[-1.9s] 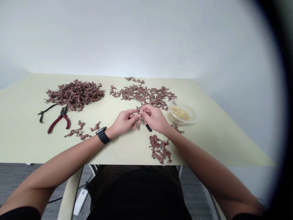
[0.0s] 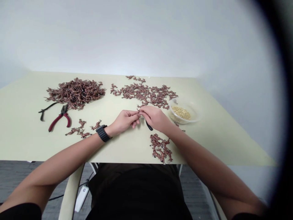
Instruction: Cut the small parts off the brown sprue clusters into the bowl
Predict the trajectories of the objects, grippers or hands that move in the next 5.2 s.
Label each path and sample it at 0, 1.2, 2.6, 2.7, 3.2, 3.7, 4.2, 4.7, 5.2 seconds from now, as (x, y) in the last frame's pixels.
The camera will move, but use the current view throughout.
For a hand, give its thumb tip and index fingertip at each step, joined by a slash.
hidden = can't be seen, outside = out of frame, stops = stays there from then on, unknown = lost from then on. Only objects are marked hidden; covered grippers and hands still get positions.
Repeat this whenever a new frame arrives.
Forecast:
right hand: (143, 113)/(140, 115) (142, 114)/(141, 115) (146, 113)/(141, 116) (147, 114)/(141, 117) (147, 108)/(146, 110) (144, 109)/(145, 111) (144, 110)/(145, 112) (143, 112)/(143, 114) (141, 111)/(142, 113)

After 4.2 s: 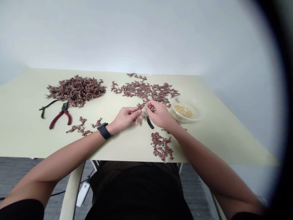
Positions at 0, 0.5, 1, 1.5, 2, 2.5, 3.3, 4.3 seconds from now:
left hand: (143, 111)/(144, 117) (144, 113)/(144, 117) (144, 114)/(142, 119) (144, 114)/(142, 122) (144, 114)/(145, 116) (144, 115)/(142, 121) (145, 115)/(146, 116) (145, 115)/(147, 111)

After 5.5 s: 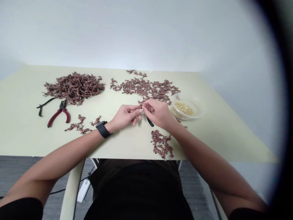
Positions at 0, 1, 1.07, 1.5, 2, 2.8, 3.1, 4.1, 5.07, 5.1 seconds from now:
left hand: (144, 111)/(146, 111) (144, 111)/(143, 117) (144, 112)/(143, 117) (144, 113)/(144, 110) (144, 111)/(144, 116) (144, 111)/(145, 113) (143, 111)/(143, 116) stops

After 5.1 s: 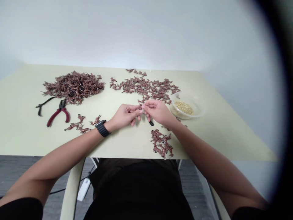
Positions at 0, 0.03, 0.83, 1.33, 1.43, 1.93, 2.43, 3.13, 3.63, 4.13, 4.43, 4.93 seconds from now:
left hand: (145, 113)/(143, 116) (145, 113)/(143, 117) (144, 110)/(142, 117) (144, 111)/(145, 113) (144, 110)/(145, 114) (145, 112)/(145, 114) (144, 111)/(142, 118) (143, 110)/(140, 117) (144, 111)/(146, 114) (145, 112)/(146, 111) stops

